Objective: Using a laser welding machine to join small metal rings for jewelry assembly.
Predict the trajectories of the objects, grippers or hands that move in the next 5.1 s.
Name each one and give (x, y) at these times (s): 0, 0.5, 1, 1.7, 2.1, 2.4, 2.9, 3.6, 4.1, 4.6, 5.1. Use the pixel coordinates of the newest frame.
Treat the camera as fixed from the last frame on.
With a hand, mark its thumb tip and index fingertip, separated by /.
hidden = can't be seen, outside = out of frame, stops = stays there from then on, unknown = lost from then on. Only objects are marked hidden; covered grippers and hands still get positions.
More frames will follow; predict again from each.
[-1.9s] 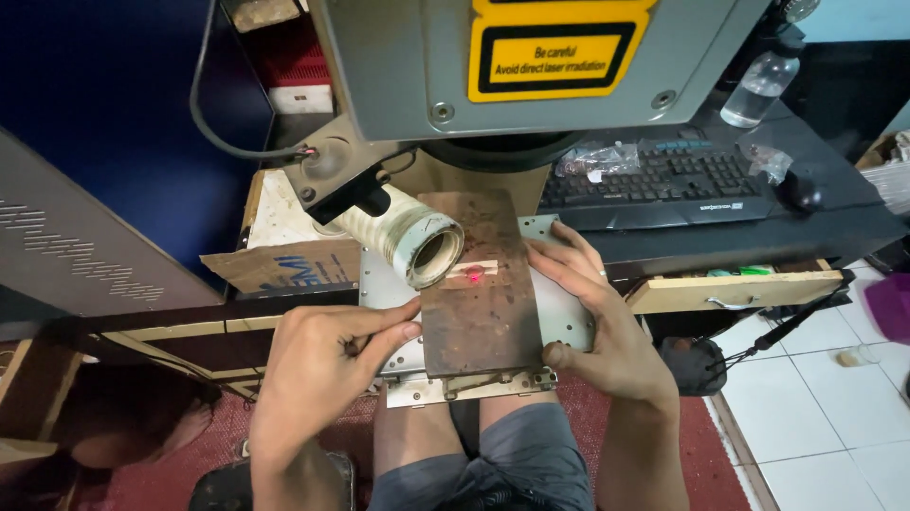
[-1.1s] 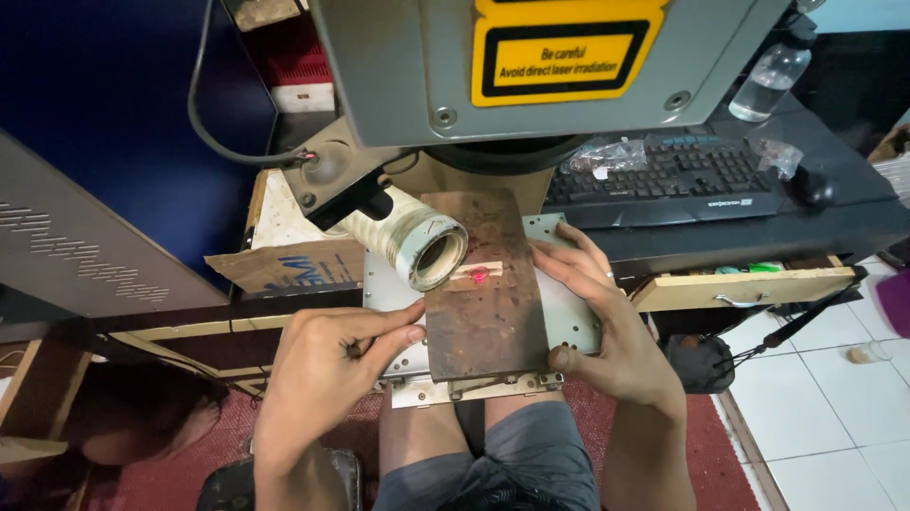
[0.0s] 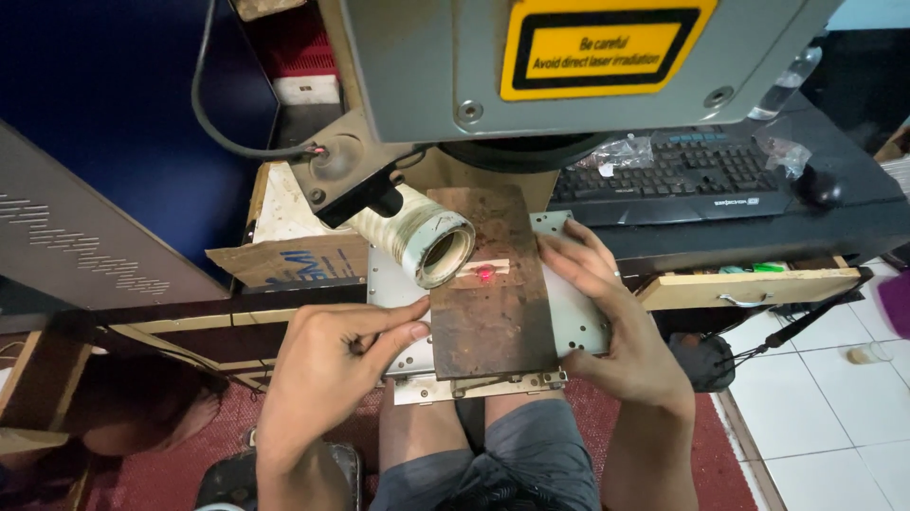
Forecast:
small metal ring: (485, 274) (485, 274) (485, 274) (485, 274) (488, 261) (480, 219) hidden hidden hidden hidden hidden
small metal ring: hidden hidden hidden hidden hidden hidden (435, 316) (478, 289) (472, 294) (472, 266) (478, 264)
bunch of small metal rings: (355, 343) (348, 349) (341, 342) (358, 351) (430, 325) (435, 324) (429, 325) (408, 328) (403, 327) hidden hidden
left hand: (425, 332)/(426, 304) (409, 316)/(413, 293) (390, 307)/(401, 288) (427, 311)/(425, 292) (477, 302)/(482, 264) (480, 301)/(488, 247) (465, 315)/(477, 233) (475, 302)/(470, 283) (461, 304)/(460, 294) (454, 272)/(448, 265) (464, 258)/(457, 276)
right hand: (578, 363)/(546, 253) (582, 245)/(623, 188) (577, 238)/(636, 187) (581, 224)/(582, 218) (486, 259)/(493, 254) (487, 212)/(484, 219) (449, 315)/(441, 315) (491, 297)/(487, 293) (478, 302)/(485, 295) (490, 260)/(497, 262) (489, 263)/(499, 261)

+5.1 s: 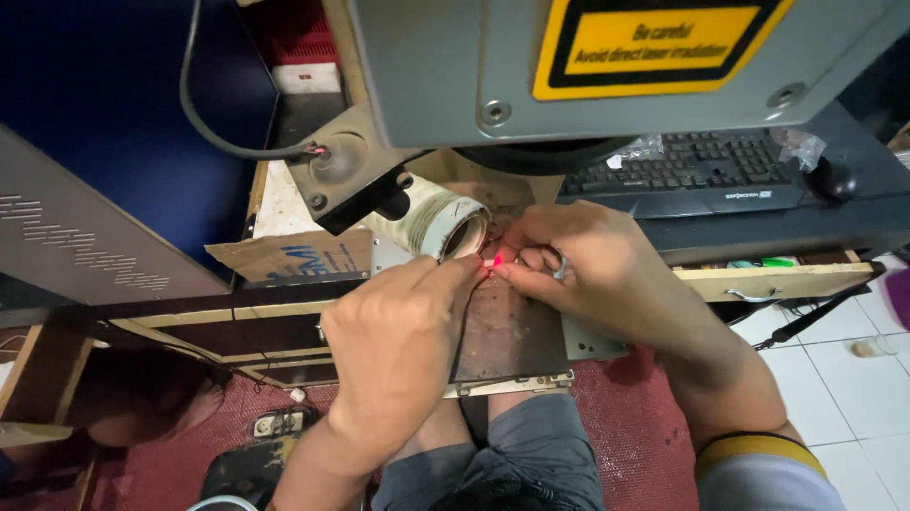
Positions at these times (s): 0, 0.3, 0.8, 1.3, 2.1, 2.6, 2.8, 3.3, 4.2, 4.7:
small metal ring: (489, 267) (490, 267) (494, 274) (494, 274) (494, 274) (494, 274) (494, 274) (494, 274) (494, 273) (502, 211)
bunch of small metal rings: hidden hidden hidden (370, 349) (364, 350) (360, 349) (359, 349) (352, 348) (440, 329) (438, 332)
left hand: (474, 260)/(468, 280) (469, 258)/(463, 287) (427, 317)/(426, 306) (433, 327)/(433, 308) (425, 319)/(428, 303) (412, 310)/(422, 295) (405, 311)/(420, 296) (393, 308)/(410, 293) (481, 300)/(488, 258) (484, 303)/(487, 246)
right hand: (500, 265)/(511, 264) (506, 263)/(512, 266) (568, 348)/(561, 234) (575, 358)/(551, 248) (613, 322)/(575, 223) (581, 234)/(636, 176) (582, 232)/(635, 180) (617, 207)/(652, 177) (499, 268)/(509, 259) (508, 217)/(509, 216)

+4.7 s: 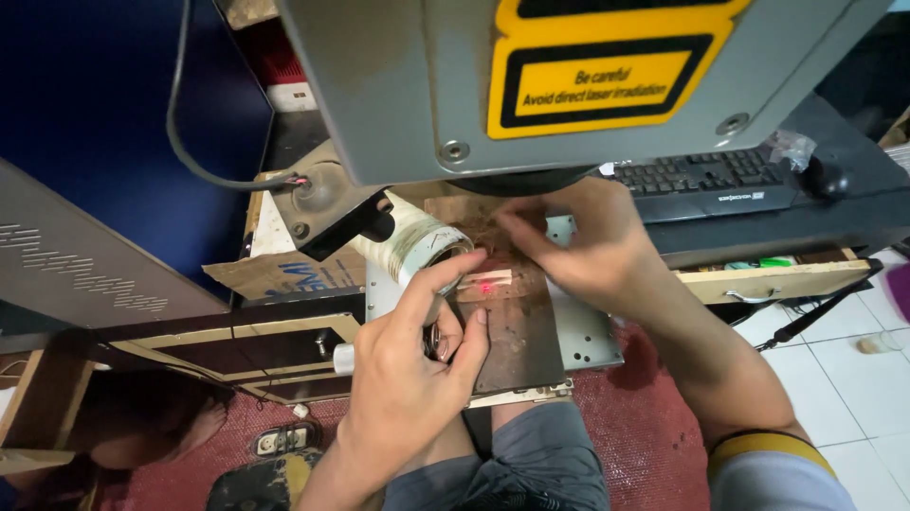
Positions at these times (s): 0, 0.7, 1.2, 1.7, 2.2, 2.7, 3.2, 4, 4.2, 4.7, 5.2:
small metal ring: hidden (454, 314) (493, 319) (491, 309) (484, 297) (477, 284) (485, 282) stops
bunch of small metal rings: (432, 342) (426, 343) (408, 341) (409, 346) (409, 343) hidden hidden hidden hidden hidden (361, 363)
left hand: (476, 312)/(477, 256) (472, 318)/(470, 256) (482, 320)/(480, 320) (471, 305)/(467, 304) (473, 304)/(466, 298) (463, 293)/(450, 298) (466, 268)/(458, 311) (424, 337)/(428, 321) (424, 337)/(429, 320) (424, 340)/(429, 321) (411, 329)/(417, 301)
right hand: (499, 226)/(500, 225) (468, 311)/(469, 304) (513, 304)/(514, 326) (501, 320)/(500, 304) (493, 299)/(498, 291) (494, 277)/(497, 275) (494, 275)/(499, 270) (558, 368)/(540, 248) (561, 370)/(540, 253) (560, 370)/(540, 250) (583, 217)/(623, 169)

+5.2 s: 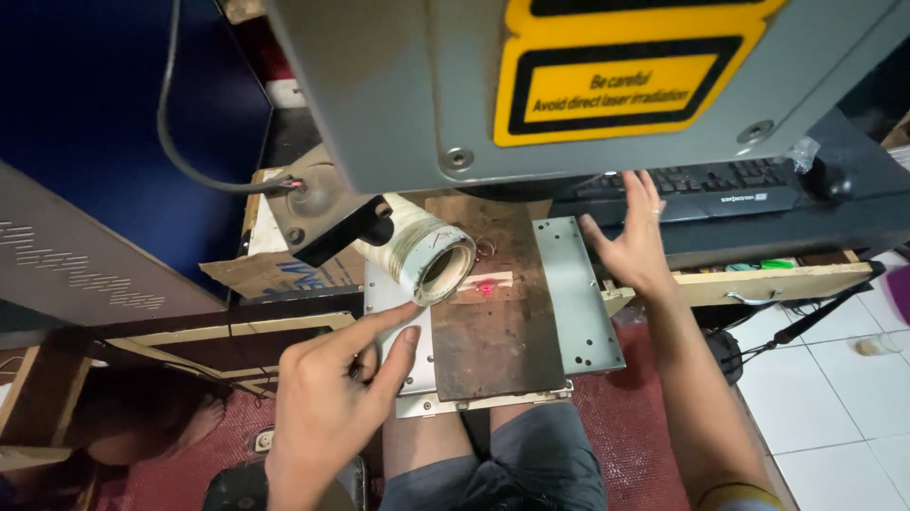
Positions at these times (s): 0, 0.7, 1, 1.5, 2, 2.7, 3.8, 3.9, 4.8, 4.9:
small metal ring: (486, 287) (486, 287) (486, 287) (486, 287) (481, 251) hidden hidden hidden hidden hidden
small metal ring: hidden hidden hidden hidden hidden (432, 357) (487, 331) (483, 329) (480, 286) (482, 287)
bunch of small metal rings: (357, 369) (329, 366) (329, 376) (405, 358) (423, 354) (420, 353) hidden hidden hidden hidden
left hand: (408, 335)/(414, 307) (378, 324)/(372, 328) (371, 332)/(368, 344) (456, 313)/(460, 303) (474, 322)/(471, 274) (456, 338)/(462, 264) (478, 345)/(473, 337) (475, 339)/(472, 333) (466, 278)/(457, 276) (460, 269)/(452, 293)
right hand: (584, 222)/(625, 173) (582, 234)/(633, 181) (616, 206)/(621, 187) (503, 286)/(504, 265) (488, 246)/(492, 255) (465, 329)/(438, 348) (496, 332)/(497, 324) (494, 334)/(499, 327) (491, 286)/(497, 274) (492, 287)/(498, 274)

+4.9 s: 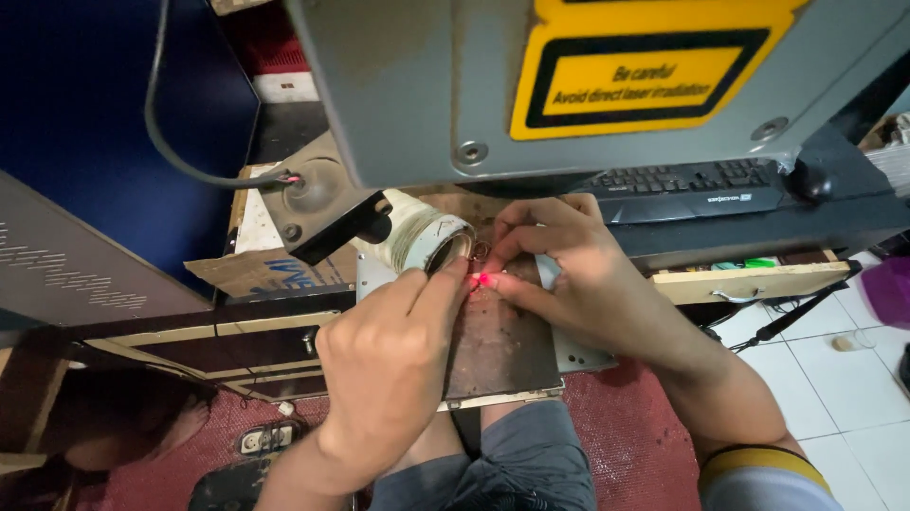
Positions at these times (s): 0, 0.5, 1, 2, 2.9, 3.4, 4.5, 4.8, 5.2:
small metal ring: hidden hidden hidden hidden hidden hidden (443, 359) (442, 357) (482, 314)
bunch of small metal rings: hidden hidden hidden (342, 364) (353, 356) (423, 348) (422, 351) (421, 353) (402, 357)
left hand: (458, 262)/(449, 287) (421, 338)/(415, 326) (419, 339)/(421, 332) (396, 329)/(409, 312) (402, 297)/(394, 279) (466, 305)/(468, 264) (467, 334)/(433, 237) (456, 332)/(433, 241) (480, 333)/(473, 305)
right hand: (489, 281)/(495, 268) (556, 348)/(543, 238) (559, 368)/(534, 250) (579, 240)/(623, 177) (564, 226)/(561, 221) (500, 281)/(499, 258) (448, 373)/(468, 353) (448, 359)/(461, 354) (489, 320)/(493, 303)

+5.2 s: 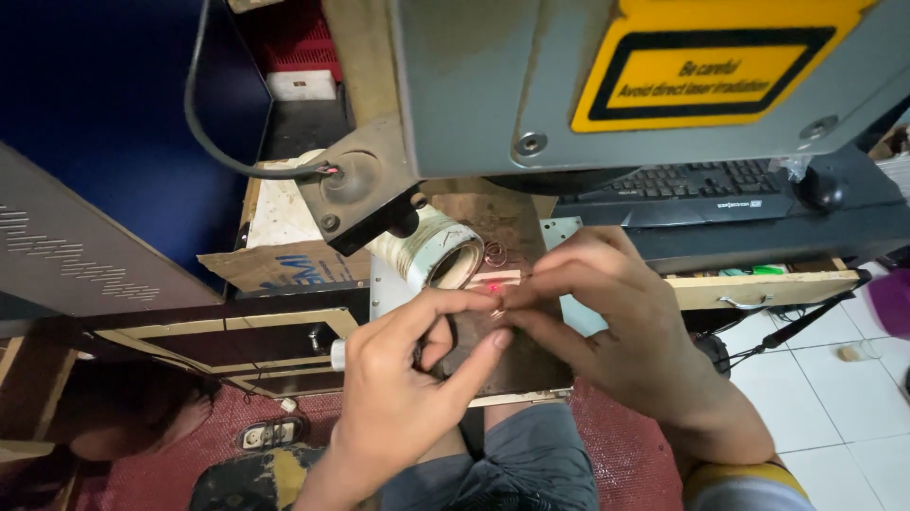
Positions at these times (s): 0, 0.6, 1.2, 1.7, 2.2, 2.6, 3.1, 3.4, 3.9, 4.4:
small metal ring: (499, 311) (499, 312) (503, 311) (488, 285) (494, 280) stops
left hand: (497, 330)/(491, 302) (494, 327)/(492, 315) (494, 317)/(495, 311) (467, 290)/(456, 287) (467, 252)/(466, 290) (482, 321)/(466, 311) (446, 355)/(435, 313) (448, 355)/(436, 311) (449, 356)/(435, 310) (415, 322)/(421, 299)
right hand: (506, 317)/(511, 300) (544, 330)/(523, 322) (512, 312)/(515, 306) (506, 280)/(511, 270) (505, 279)/(510, 269) (527, 298)/(525, 243) (573, 368)/(551, 254) (574, 368)/(549, 252) (576, 370)/(550, 253) (593, 235)/(631, 190)

